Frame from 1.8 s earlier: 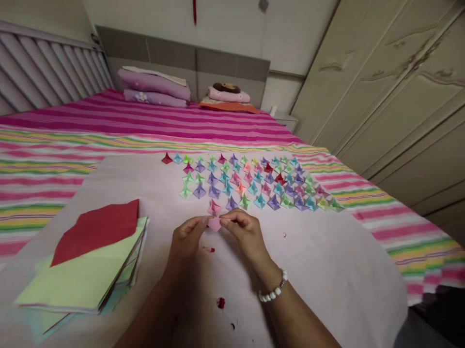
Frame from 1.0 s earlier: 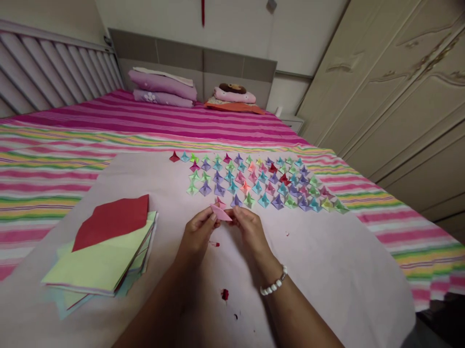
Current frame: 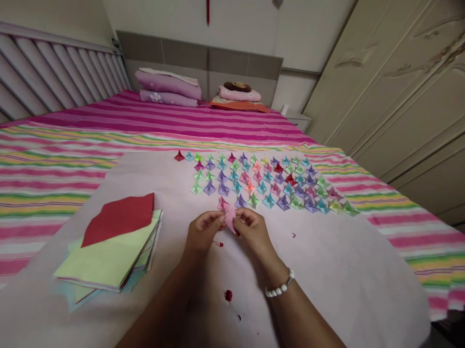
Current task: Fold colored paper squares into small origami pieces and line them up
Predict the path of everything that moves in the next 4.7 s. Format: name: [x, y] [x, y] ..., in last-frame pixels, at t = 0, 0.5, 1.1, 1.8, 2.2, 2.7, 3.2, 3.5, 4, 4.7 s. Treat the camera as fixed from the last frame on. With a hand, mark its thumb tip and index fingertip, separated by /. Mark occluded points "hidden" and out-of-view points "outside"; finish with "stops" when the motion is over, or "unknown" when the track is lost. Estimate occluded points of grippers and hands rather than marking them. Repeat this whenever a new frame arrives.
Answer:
pink origami piece: [230, 217] [227, 218] [231, 218] [219, 214] [218, 216] [217, 224] [226, 211] [227, 214] [226, 221] [224, 217]
left hand: [227, 216]/[224, 215] [226, 221]/[224, 214] [228, 225]/[232, 217] [224, 216]/[223, 220] [224, 216]/[217, 205] [217, 212]/[214, 229] [226, 219]/[221, 207] [225, 218]/[220, 213] [227, 221]/[225, 221] [227, 220]/[219, 216]
right hand: [230, 219]/[230, 219] [230, 219]/[225, 218] [235, 213]/[232, 214] [224, 220]/[223, 221] [222, 222]/[223, 226] [216, 228]/[223, 237] [227, 216]/[227, 226] [227, 219]/[230, 207] [227, 222]/[229, 218] [226, 221]/[229, 216]

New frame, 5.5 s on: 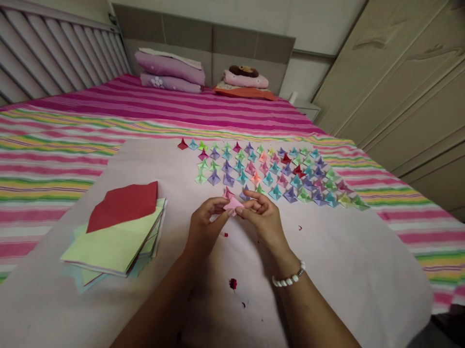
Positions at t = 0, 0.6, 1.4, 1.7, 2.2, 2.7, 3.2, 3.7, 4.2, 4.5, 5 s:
pink origami piece: [232, 205] [235, 210] [237, 214] [233, 213] [232, 209] [238, 210] [233, 211] [232, 214] [233, 211] stops
left hand: [233, 210]/[231, 203] [234, 213]/[237, 208] [237, 214]/[235, 217] [231, 207]/[231, 216] [224, 202]/[227, 205] [236, 212]/[233, 209] [231, 209]/[235, 208] [229, 210]/[235, 208] [230, 212]/[235, 212] [230, 214]/[234, 215] [228, 211]/[227, 211]
right hand: [237, 208]/[245, 193] [237, 210]/[245, 202] [239, 210]/[243, 214] [237, 209]/[240, 208] [238, 205]/[240, 206] [241, 200]/[244, 211] [240, 205]/[239, 203] [235, 210]/[235, 212] stops

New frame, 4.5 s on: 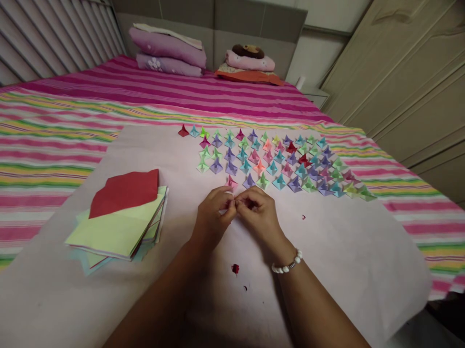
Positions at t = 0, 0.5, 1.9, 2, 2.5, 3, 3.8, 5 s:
pink origami piece: [234, 199] [232, 199] [230, 200] [230, 200] [230, 203] [228, 205] [224, 202] [213, 149]
left hand: [232, 203]/[236, 203] [230, 199]/[229, 199] [222, 203]/[231, 199] [223, 204]/[232, 200] [227, 206]/[232, 199] [224, 206]/[230, 204] [220, 204]/[226, 203] [243, 222]/[245, 213]
right hand: [237, 202]/[235, 204] [238, 201]/[238, 202] [242, 199]/[242, 199] [242, 199]/[241, 200] [239, 201]/[235, 199] [238, 207]/[232, 206] [237, 212]/[229, 213] [209, 152]/[215, 154]

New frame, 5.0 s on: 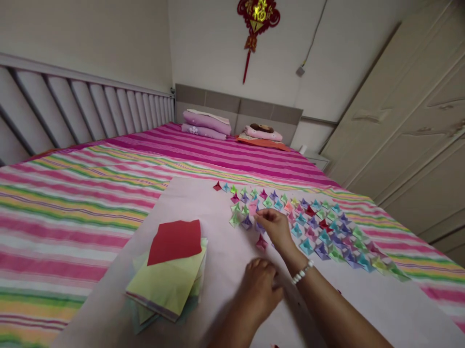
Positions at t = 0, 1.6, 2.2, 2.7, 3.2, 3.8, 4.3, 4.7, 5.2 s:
pink origami piece: [253, 209] [209, 185] stops
red paper square: [176, 241] [172, 241] [269, 237] [273, 245] [278, 248] [276, 245] [272, 247] [259, 239] [260, 240]
right hand: [253, 214]/[256, 215] [182, 254]/[168, 243] [286, 238]/[278, 234] [288, 246]/[281, 241] [293, 251]/[285, 244] [280, 260]/[275, 255] [282, 256]/[281, 260] [284, 265]/[281, 241] [279, 263]/[279, 262]

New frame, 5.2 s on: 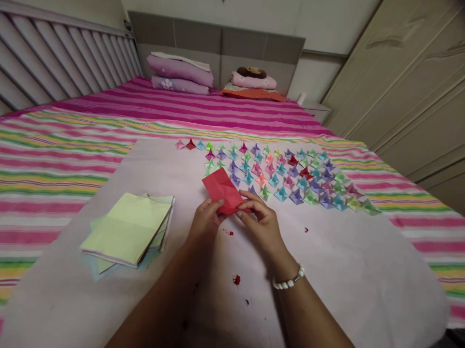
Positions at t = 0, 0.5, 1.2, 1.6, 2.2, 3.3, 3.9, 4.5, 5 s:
red paper square: [222, 191] [231, 190] [228, 193] [228, 194] [230, 195] [246, 207] [246, 209] [247, 213] [234, 201]
left hand: [227, 199]/[226, 195] [241, 208]/[235, 193] [231, 198]/[230, 199] [233, 200]/[229, 198] [233, 202]/[232, 203] [244, 213]/[235, 193] [243, 210]/[242, 210] [243, 209]/[236, 218] [229, 198]/[225, 208]
right hand: [239, 211]/[239, 210] [246, 205]/[247, 208] [242, 205]/[243, 213] [243, 206]/[247, 209] [239, 207]/[243, 211] [257, 198]/[260, 206] [250, 203]/[256, 191] [259, 198]/[253, 206] [234, 214]/[238, 218]

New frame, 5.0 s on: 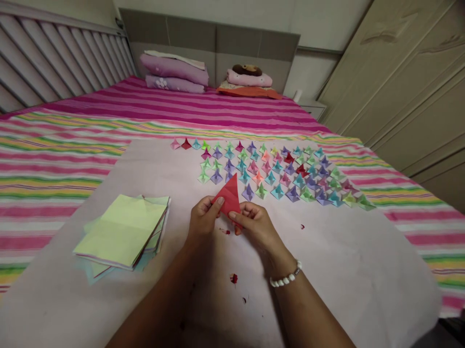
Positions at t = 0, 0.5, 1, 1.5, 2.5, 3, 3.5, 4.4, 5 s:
red paper square: [230, 200] [230, 202] [239, 213] [240, 211] [235, 217] [236, 216] [231, 200] [225, 206] [229, 198]
left hand: [225, 197]/[221, 207] [228, 198]/[223, 210] [236, 205]/[241, 216] [234, 204]/[231, 216] [228, 216]/[231, 198] [231, 211]/[234, 203] [219, 193]/[228, 197] [225, 199]/[227, 204] [224, 198]/[226, 212]
right hand: [229, 213]/[233, 217] [249, 200]/[242, 215] [245, 201]/[246, 214] [244, 204]/[243, 210] [240, 210]/[235, 204] [245, 208]/[240, 203] [241, 208]/[242, 201] [227, 218]/[237, 226] [229, 211]/[237, 222]

